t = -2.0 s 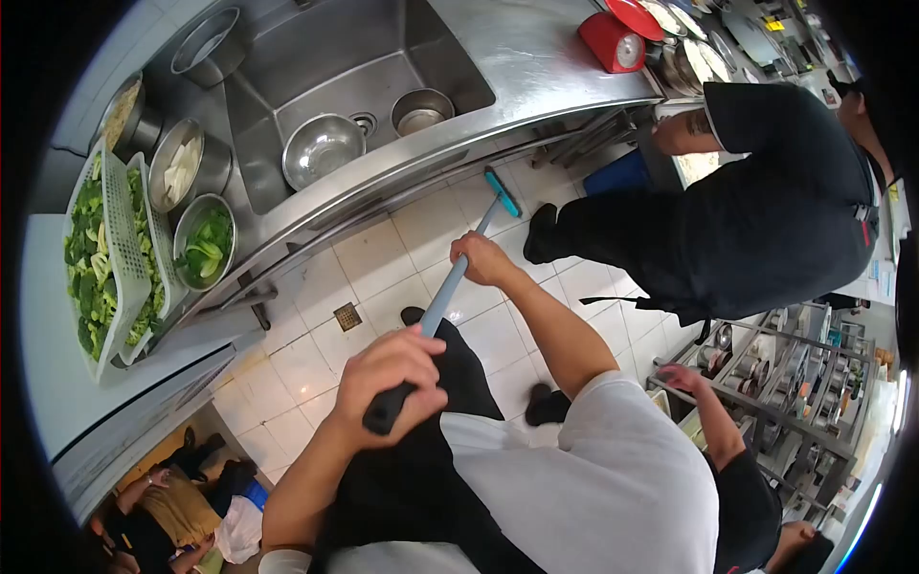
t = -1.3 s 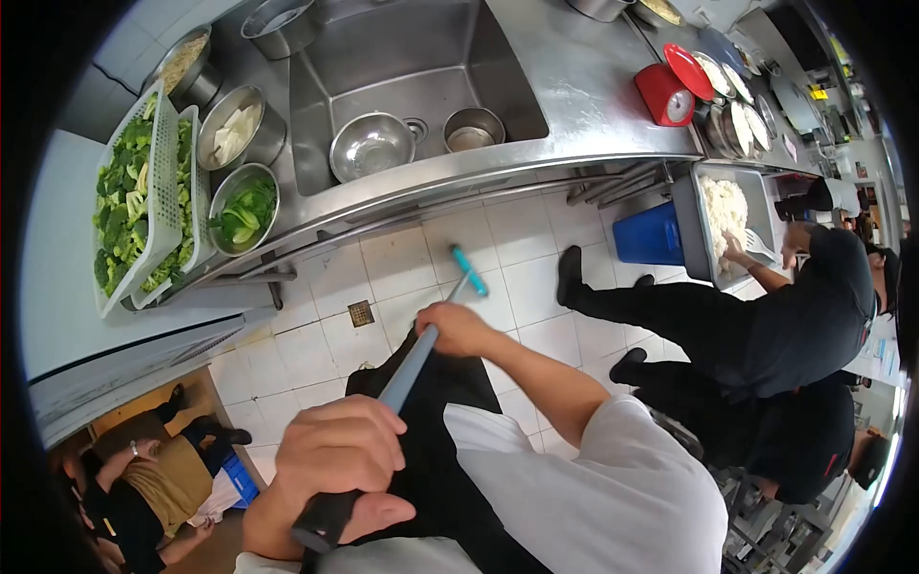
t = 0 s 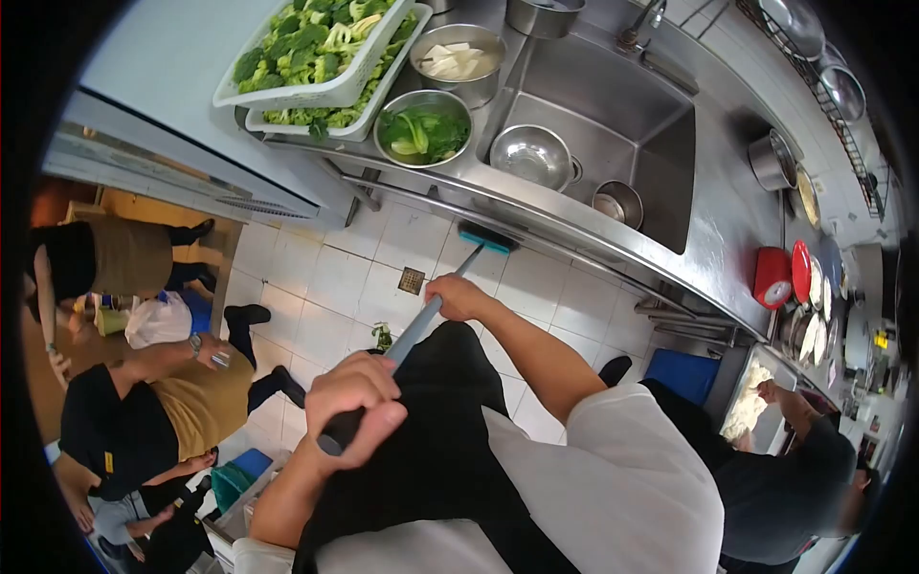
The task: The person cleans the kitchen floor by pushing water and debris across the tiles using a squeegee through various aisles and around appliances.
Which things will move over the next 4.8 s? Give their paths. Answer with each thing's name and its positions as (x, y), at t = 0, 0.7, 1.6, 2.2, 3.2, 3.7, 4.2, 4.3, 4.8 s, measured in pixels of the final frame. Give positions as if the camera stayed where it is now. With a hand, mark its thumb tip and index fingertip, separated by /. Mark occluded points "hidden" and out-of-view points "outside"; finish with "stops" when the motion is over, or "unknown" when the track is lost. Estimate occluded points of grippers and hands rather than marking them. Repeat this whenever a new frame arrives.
teal broom with gray handle: (429, 310) (345, 291) (343, 343) (294, 437) (247, 450) (255, 299) (316, 292) (331, 285) (302, 319)
left hand: (399, 405)/(374, 417) (335, 427)/(312, 424) (285, 472)/(285, 476) outside/(258, 568) (220, 559)/(212, 546) (196, 390)/(196, 385) (276, 388)/(283, 378) (291, 375)/(298, 365) (274, 409)/(279, 400)
right hand: (437, 303)/(430, 300) (370, 287)/(364, 287) (369, 343)/(367, 341) (324, 418)/(326, 411) (287, 416)/(284, 416) (300, 285)/(301, 285) (342, 283)/(344, 281) (361, 269)/(360, 268) (336, 304)/(325, 308)

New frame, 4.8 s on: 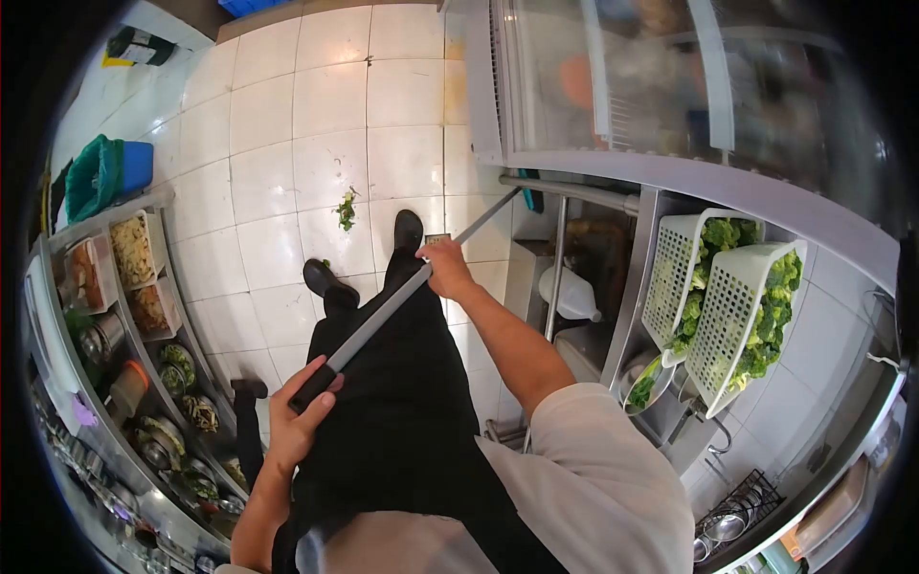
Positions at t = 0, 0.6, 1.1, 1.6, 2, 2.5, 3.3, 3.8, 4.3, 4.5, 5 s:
teal broom with gray handle: (419, 278) (373, 310) (287, 321) (297, 207) (313, 218) (245, 255) (214, 329) (228, 335) (327, 438) (322, 443) (281, 359)
left hand: (333, 394)/(324, 357) (278, 432)/(265, 397) (185, 504)/(156, 448) (151, 360)/(154, 354) (147, 529)/(157, 493) (165, 444)/(180, 457) (229, 532)/(233, 518) (301, 394)/(243, 376) (348, 376)/(338, 371) (331, 388)/(317, 387) (311, 276)/(308, 270)
right hand: (430, 267)/(419, 253) (389, 290)/(377, 278) (313, 280)/(315, 274) (319, 192)/(306, 188) (334, 202)/(327, 203) (273, 230)/(260, 235) (271, 287)/(271, 285) (233, 357)/(241, 351) (282, 550)/(262, 512) (301, 538)/(281, 513) (262, 567)/(237, 513)

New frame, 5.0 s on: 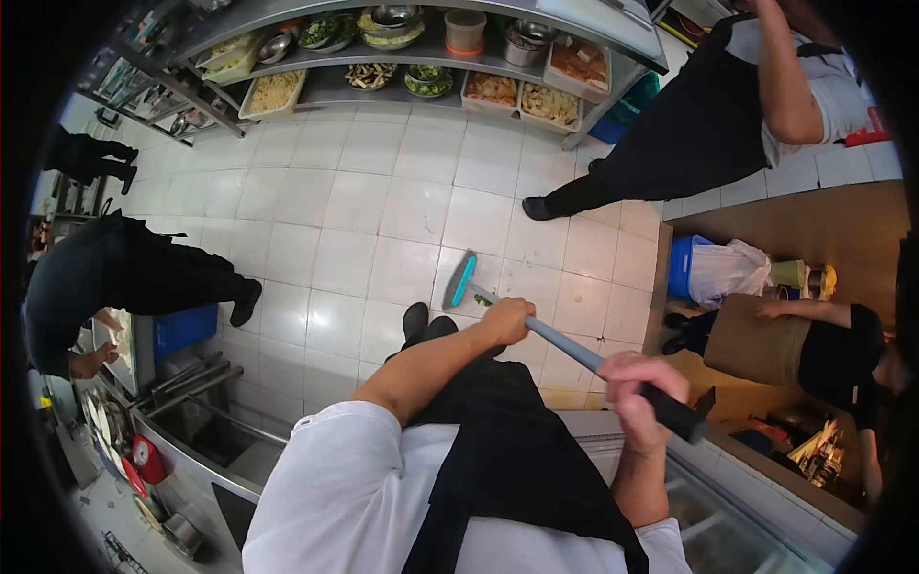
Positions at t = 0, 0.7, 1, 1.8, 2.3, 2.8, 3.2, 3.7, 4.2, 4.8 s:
teal broom with gray handle: (541, 329) (501, 312) (552, 334) (619, 329) (669, 277) (636, 224) (612, 206) (706, 184) (612, 152) (678, 157)
pile of green vegetable scraps: (484, 298) (484, 298) (484, 298) (549, 269) (644, 227) (588, 238) stops
left hand: (525, 319)/(527, 317) (494, 307)/(499, 300) (545, 329)/(552, 317) (602, 318)/(601, 318) (649, 272)/(645, 271) (592, 250)/(592, 250) (589, 225)/(588, 225) (673, 206)/(670, 207) (561, 167)/(555, 161) (639, 184)/(639, 182)
right hand: (623, 401)/(615, 372) (537, 362)/(532, 348) (607, 410)/(603, 382) (711, 388)/(696, 382) (735, 344)/(734, 338) (805, 283)/(788, 269) (711, 204)/(702, 201) (815, 207)/(800, 203) (710, 165)/(706, 157) (756, 157)/(759, 165)

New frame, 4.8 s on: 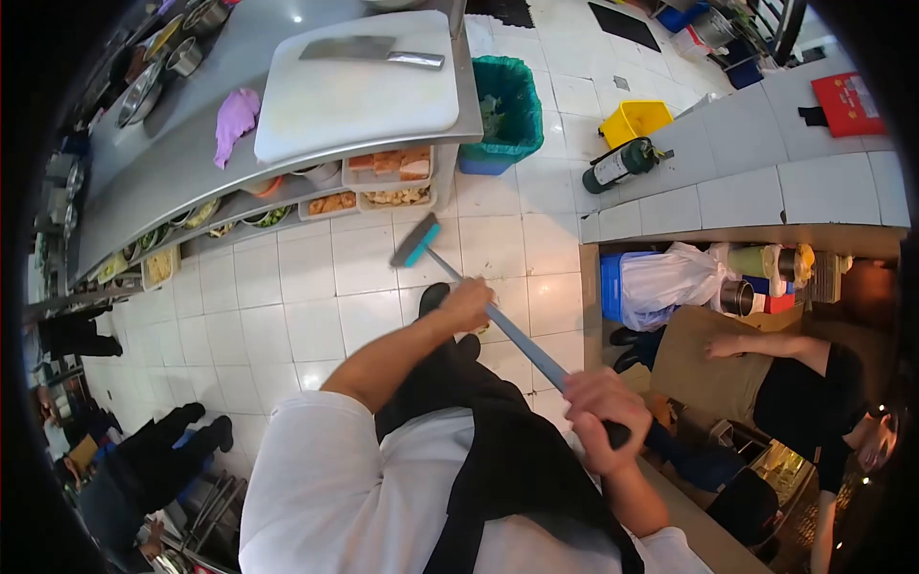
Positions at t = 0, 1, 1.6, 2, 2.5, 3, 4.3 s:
teal broom with gray handle: (498, 317) (522, 312) (584, 260) (532, 270) (578, 295) (575, 310) (580, 463)
left hand: (487, 308)/(487, 304) (510, 305)/(515, 299) (568, 267)/(571, 261) (514, 264)/(520, 263) (559, 295)/(561, 294) (558, 306)/(558, 305) (612, 495)/(616, 489)
right hand: (571, 413)/(579, 417) (593, 419)/(590, 407) (745, 419)/(713, 403) (574, 350)/(571, 349) (691, 426)/(674, 415) (652, 390)/(648, 381) (558, 437)/(559, 443)

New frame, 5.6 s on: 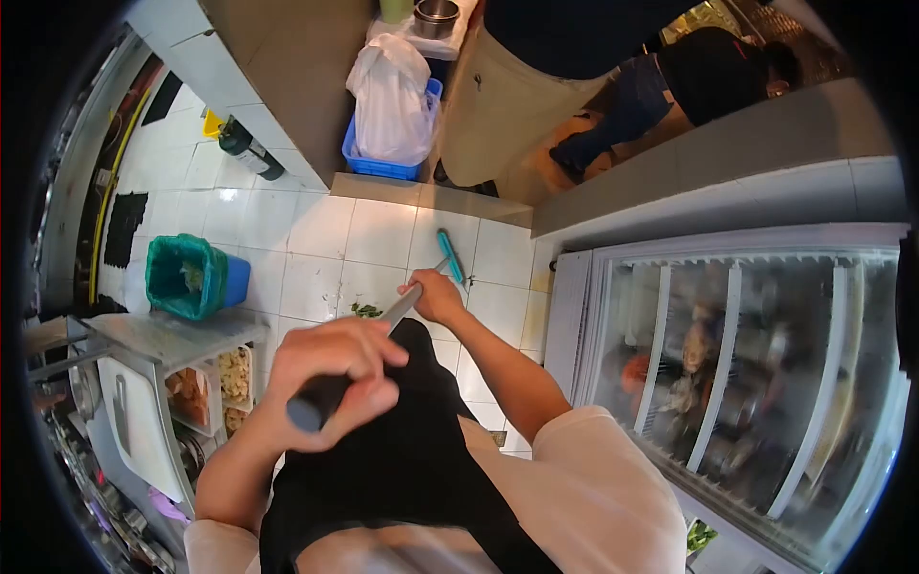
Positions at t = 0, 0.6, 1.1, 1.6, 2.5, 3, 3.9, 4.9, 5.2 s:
teal broom with gray handle: (408, 300) (349, 308) (413, 308) (279, 330) (265, 361) (175, 307) (181, 322) (201, 273) (353, 279)
pile of green vegetable scraps: (368, 310) (368, 310) (368, 310) (368, 310) (368, 310) (297, 267) hidden (269, 232) (269, 232)
left hand: (400, 390)/(368, 384) (346, 384)/(320, 393) (348, 405)/(332, 402) (216, 413)/(196, 406) (184, 412)/(175, 403) (97, 390)/(89, 383) (131, 419)/(114, 409) (68, 367)/(70, 354) (246, 290)/(247, 282)
right hand: (404, 285)/(416, 286) (345, 295)/(356, 292) (419, 288)/(434, 292) (302, 315)/(318, 314) (299, 347)/(315, 353) (205, 285)/(222, 290) (209, 308)/(220, 306) (251, 280)/(266, 277) (389, 283)/(401, 286)

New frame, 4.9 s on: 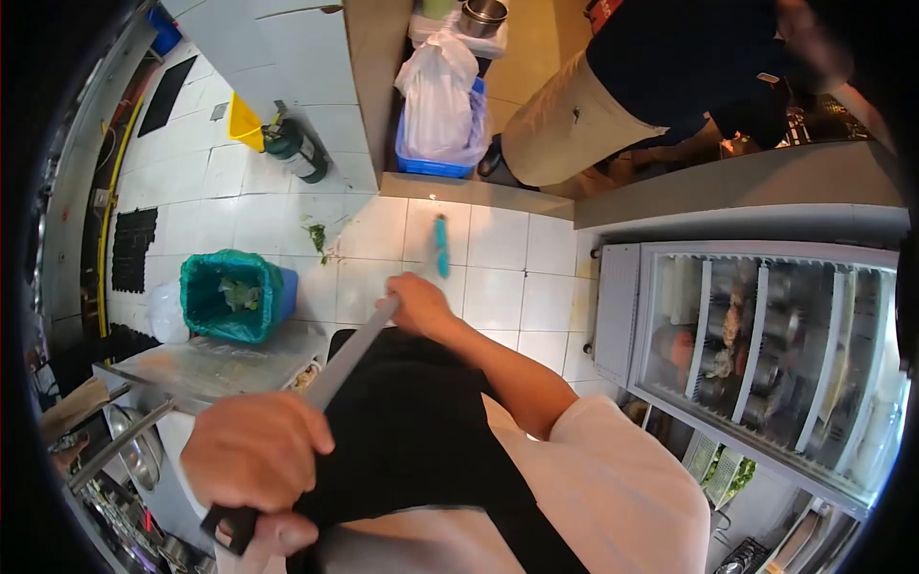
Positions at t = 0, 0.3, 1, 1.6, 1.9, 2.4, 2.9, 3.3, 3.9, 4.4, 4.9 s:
teal broom with gray handle: (385, 313) (507, 296) (320, 276) (249, 286) (260, 280) (305, 283) (286, 282) (238, 257) (226, 282) (175, 255) (261, 279)
pile of green vegetable scraps: (317, 238) (317, 238) (317, 238) (317, 238) (317, 238) (317, 238) (317, 238) (317, 238) (317, 238) (223, 213) (126, 198)
left hand: (328, 527)/(291, 501) (500, 333)/(493, 324) (319, 488)/(251, 436) (101, 394)/(122, 404) (122, 389)/(136, 380) (170, 393)/(171, 370) (197, 364)/(193, 355) (183, 347)/(177, 338) (149, 347)/(144, 333) (116, 365)/(105, 344) (119, 382)/(121, 365)
right hand: (379, 302)/(394, 297) (496, 289)/(507, 291) (322, 287)/(331, 280) (292, 297)/(291, 290) (319, 285)/(321, 275) (368, 280)/(379, 276) (328, 284)/(336, 275) (270, 260)/(275, 255) (268, 287)/(276, 281) (216, 258)/(223, 252) (333, 291)/(346, 285)

